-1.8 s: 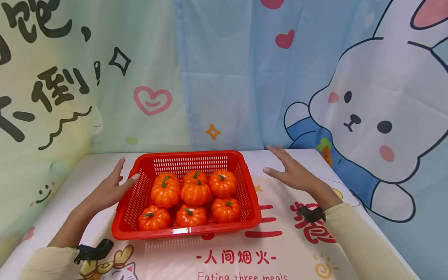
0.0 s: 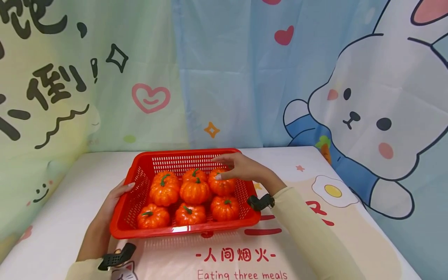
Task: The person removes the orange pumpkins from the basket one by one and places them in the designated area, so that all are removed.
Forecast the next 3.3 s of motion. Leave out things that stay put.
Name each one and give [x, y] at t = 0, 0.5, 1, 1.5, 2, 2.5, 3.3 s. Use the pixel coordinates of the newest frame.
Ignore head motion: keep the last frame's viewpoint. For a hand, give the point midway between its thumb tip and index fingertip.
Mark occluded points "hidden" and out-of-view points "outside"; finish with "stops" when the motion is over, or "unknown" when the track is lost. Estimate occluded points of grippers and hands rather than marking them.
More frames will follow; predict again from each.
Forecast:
small orange pumpkin: [222, 182] [222, 182] [222, 183] [223, 185] [222, 183] [223, 176] [241, 155]
right hand: [220, 169] [222, 175] [221, 178] [222, 178] [224, 173] [227, 166] [249, 147]

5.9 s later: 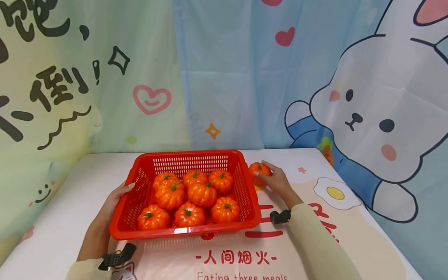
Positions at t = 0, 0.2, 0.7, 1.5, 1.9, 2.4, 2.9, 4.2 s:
right hand: [264, 166] [263, 167] [263, 167] [269, 150] [258, 145] [235, 148] [209, 167] [208, 186]

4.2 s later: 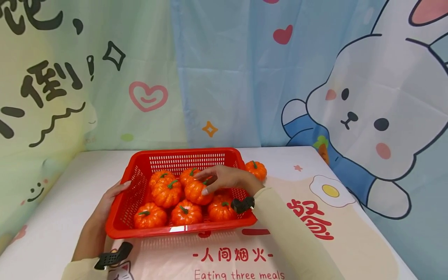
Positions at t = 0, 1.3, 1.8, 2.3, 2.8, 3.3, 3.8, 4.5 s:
small orange pumpkin: [199, 192] [200, 176] [207, 164] [214, 161] [222, 162] [231, 159] [249, 157] [271, 162]
right hand: [205, 184] [210, 169] [216, 161] [224, 156] [233, 158] [244, 157] [261, 154] [279, 158]

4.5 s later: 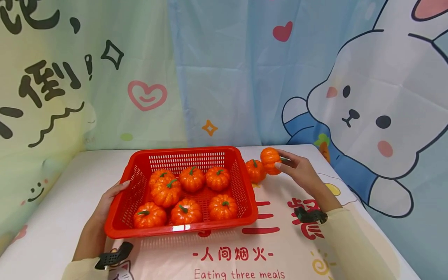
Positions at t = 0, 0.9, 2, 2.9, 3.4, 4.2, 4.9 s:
small orange pumpkin: [272, 161] [281, 170] stops
right hand: [279, 156] [288, 165] [287, 167] [285, 167] [285, 167] [288, 161] [277, 142]

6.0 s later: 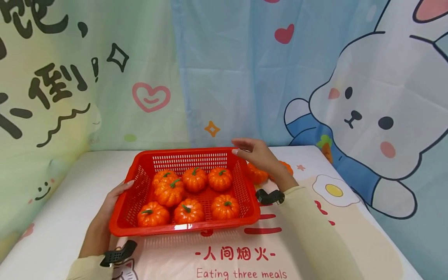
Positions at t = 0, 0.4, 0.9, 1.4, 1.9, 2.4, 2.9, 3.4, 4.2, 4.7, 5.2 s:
right hand: [238, 147] [221, 150] [200, 162] [183, 176] [181, 181] [177, 183] [176, 183] [177, 183] [178, 182] [177, 181] [178, 178]

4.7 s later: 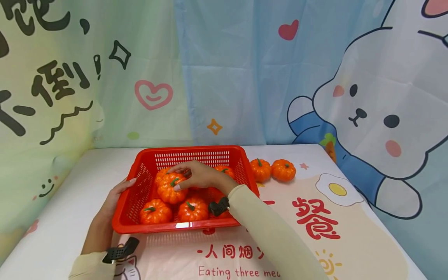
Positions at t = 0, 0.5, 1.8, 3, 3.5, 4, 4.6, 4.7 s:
small orange pumpkin: [173, 188] [174, 186] [192, 178] [221, 165] [233, 165] [252, 164] [272, 157] [274, 158]
right hand: [179, 179] [181, 176] [199, 167] [231, 156] [243, 157] [261, 156] [280, 150] [283, 150]

